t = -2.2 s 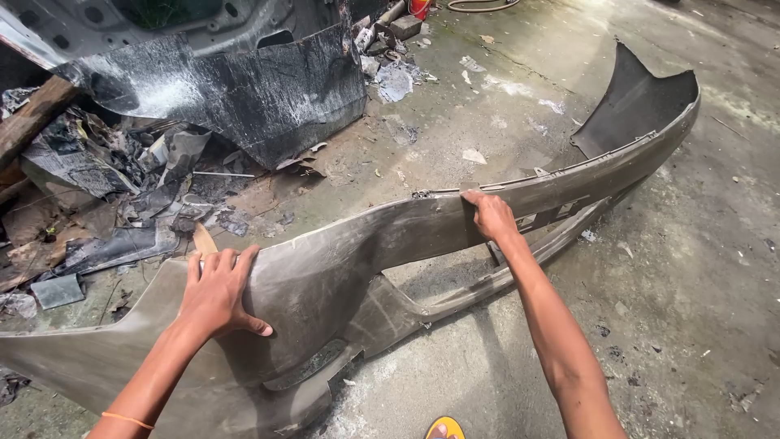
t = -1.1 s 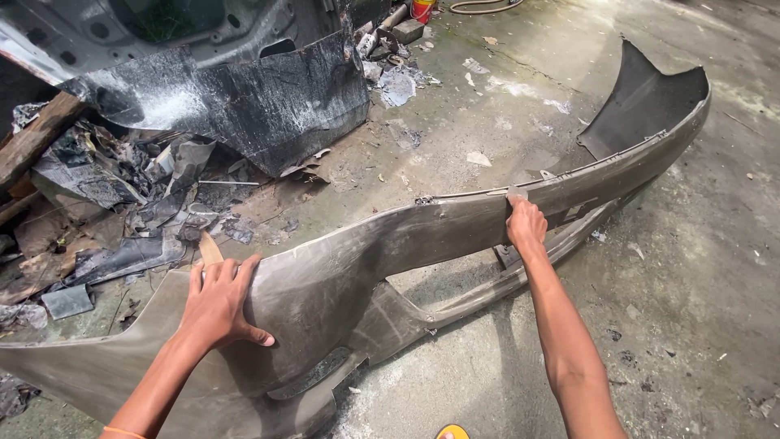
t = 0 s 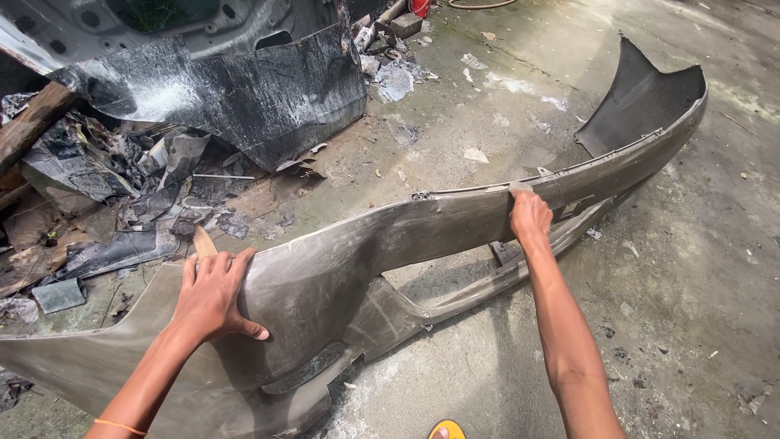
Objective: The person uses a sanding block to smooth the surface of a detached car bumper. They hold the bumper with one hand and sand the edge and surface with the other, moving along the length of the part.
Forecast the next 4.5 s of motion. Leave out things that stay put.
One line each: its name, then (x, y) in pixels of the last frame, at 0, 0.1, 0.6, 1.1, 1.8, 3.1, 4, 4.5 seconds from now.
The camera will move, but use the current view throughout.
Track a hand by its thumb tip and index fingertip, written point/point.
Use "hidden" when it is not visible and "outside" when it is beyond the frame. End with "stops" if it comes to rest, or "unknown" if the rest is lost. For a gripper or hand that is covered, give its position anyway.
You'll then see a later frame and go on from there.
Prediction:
small dark sandpaper piece: (519, 187) (522, 186) (519, 188) (518, 188) (523, 183) (503, 192) (473, 182) (469, 192)
right hand: (522, 208)/(510, 201) (522, 201)/(516, 199) (523, 196)/(517, 197) (522, 196)/(515, 199) (519, 195)/(512, 200) (507, 195)/(510, 200) (483, 191)/(473, 178) (477, 213)/(467, 203)

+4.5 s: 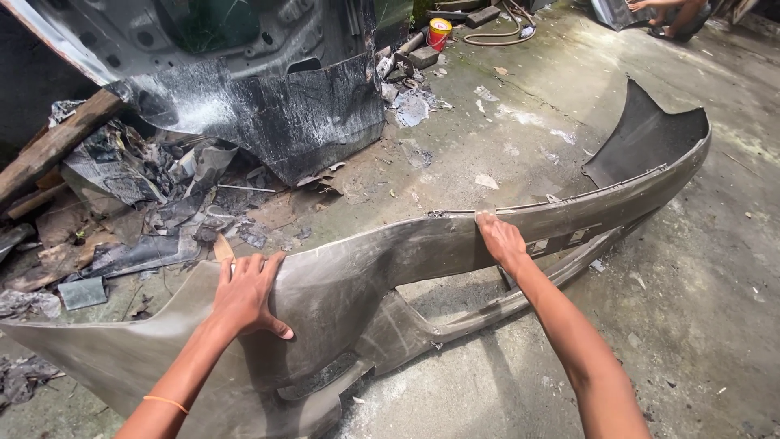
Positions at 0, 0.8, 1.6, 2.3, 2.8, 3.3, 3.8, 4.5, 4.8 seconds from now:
small dark sandpaper piece: (484, 213) (468, 208) (467, 208) (470, 208) (477, 211) stops
right hand: (491, 233)/(481, 223) (487, 234)/(461, 218) (474, 238)/(459, 219) (483, 241)/(462, 214) (488, 243)/(471, 220) (494, 236)/(475, 226) (495, 238)/(477, 229) (496, 228)/(480, 215) (486, 225)/(474, 236)

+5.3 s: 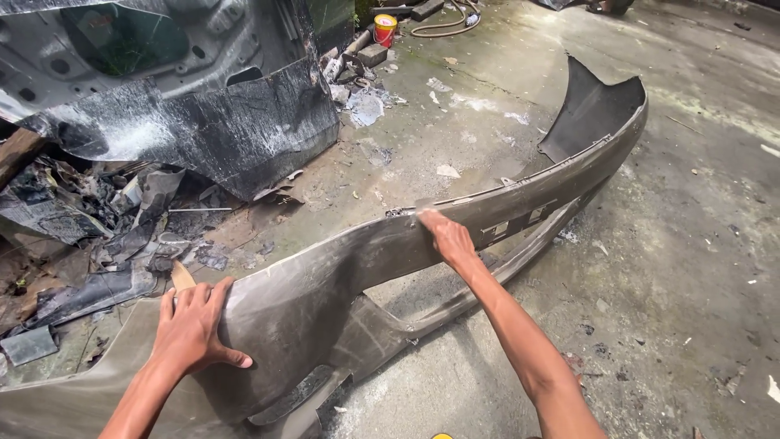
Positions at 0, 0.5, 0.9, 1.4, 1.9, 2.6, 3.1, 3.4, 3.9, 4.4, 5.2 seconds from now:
right hand: (424, 216)/(423, 209) (446, 241)/(410, 218) (449, 249)/(409, 220) (428, 243)/(410, 224) (439, 244)/(418, 223) (437, 228)/(418, 213) (441, 231)/(421, 214) (435, 235)/(410, 219) (433, 226)/(418, 224) (438, 235)/(411, 221) (446, 230)/(426, 213)

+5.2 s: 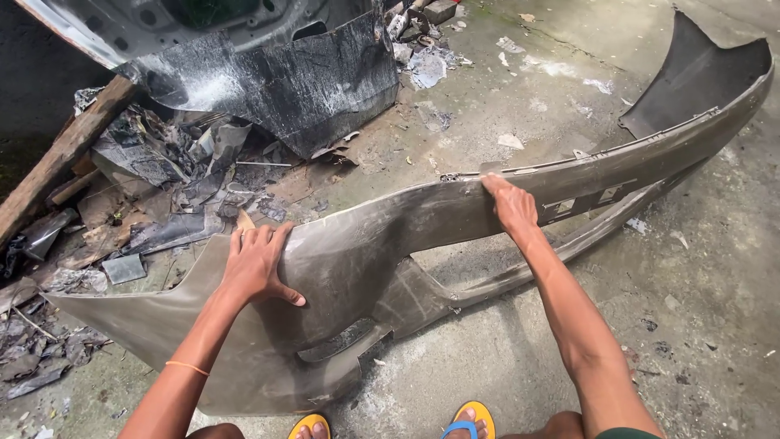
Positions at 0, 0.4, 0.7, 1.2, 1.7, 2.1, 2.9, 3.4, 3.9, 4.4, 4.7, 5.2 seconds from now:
small dark sandpaper piece: (490, 171) (508, 167) (522, 171) (503, 166) (504, 168) (495, 167) (508, 167) (507, 167) (472, 169) (497, 168) (499, 167) (505, 166)
right hand: (505, 201)/(485, 181) (516, 196)/(498, 176) (522, 196)/(516, 184) (509, 191)/(494, 176) (499, 192)/(496, 196) (502, 186)/(492, 189) (506, 189)/(503, 193) (511, 187)/(504, 191) (474, 190)/(467, 189) (499, 187)/(494, 188) (500, 193)/(496, 193) (505, 190)/(503, 191)

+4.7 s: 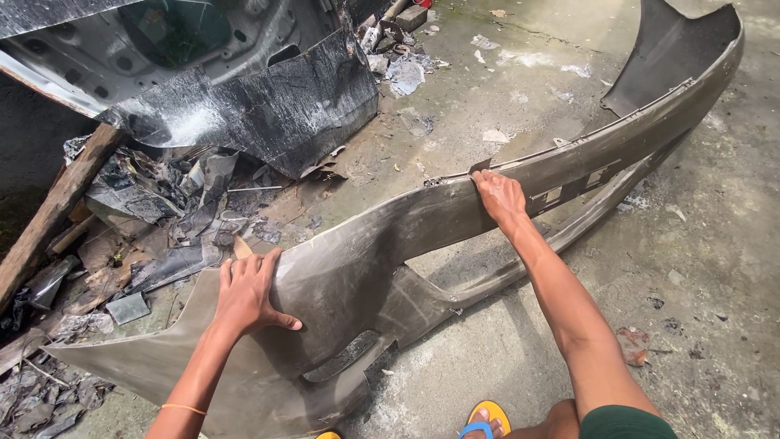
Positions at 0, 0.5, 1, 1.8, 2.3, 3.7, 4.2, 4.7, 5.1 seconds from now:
small dark sandpaper piece: (480, 166) (486, 164) (488, 164) (489, 164) (468, 170) (451, 173) (451, 172) (467, 176) (461, 176)
right hand: (484, 191)/(481, 192) (490, 188)/(487, 189) (492, 188)/(488, 190) (488, 190)/(486, 194) (467, 192)/(464, 197) (461, 196)/(451, 199) (465, 199)/(447, 189) (488, 200)/(462, 187) (478, 207)/(454, 190)

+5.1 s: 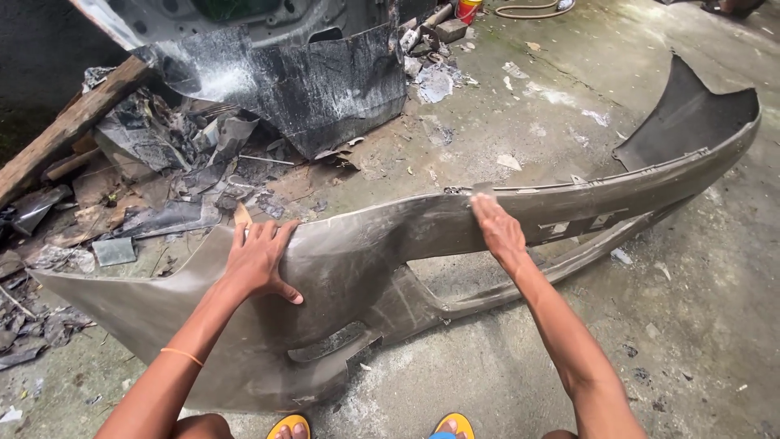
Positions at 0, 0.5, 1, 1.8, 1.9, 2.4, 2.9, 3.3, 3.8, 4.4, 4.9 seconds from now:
small dark sandpaper piece: (483, 190) (496, 182) (503, 183) (514, 186) (506, 185) (491, 184) (492, 184) (495, 184) (514, 182) (498, 183) (493, 187)
right hand: (492, 223)/(473, 201) (506, 212)/(489, 192) (509, 210)/(495, 193) (520, 212)/(503, 198) (521, 211)/(503, 196) (502, 213)/(485, 198) (493, 209)/(488, 203) (499, 213)/(489, 205) (519, 212)/(509, 203) (504, 197)/(488, 186) (504, 204)/(492, 211)

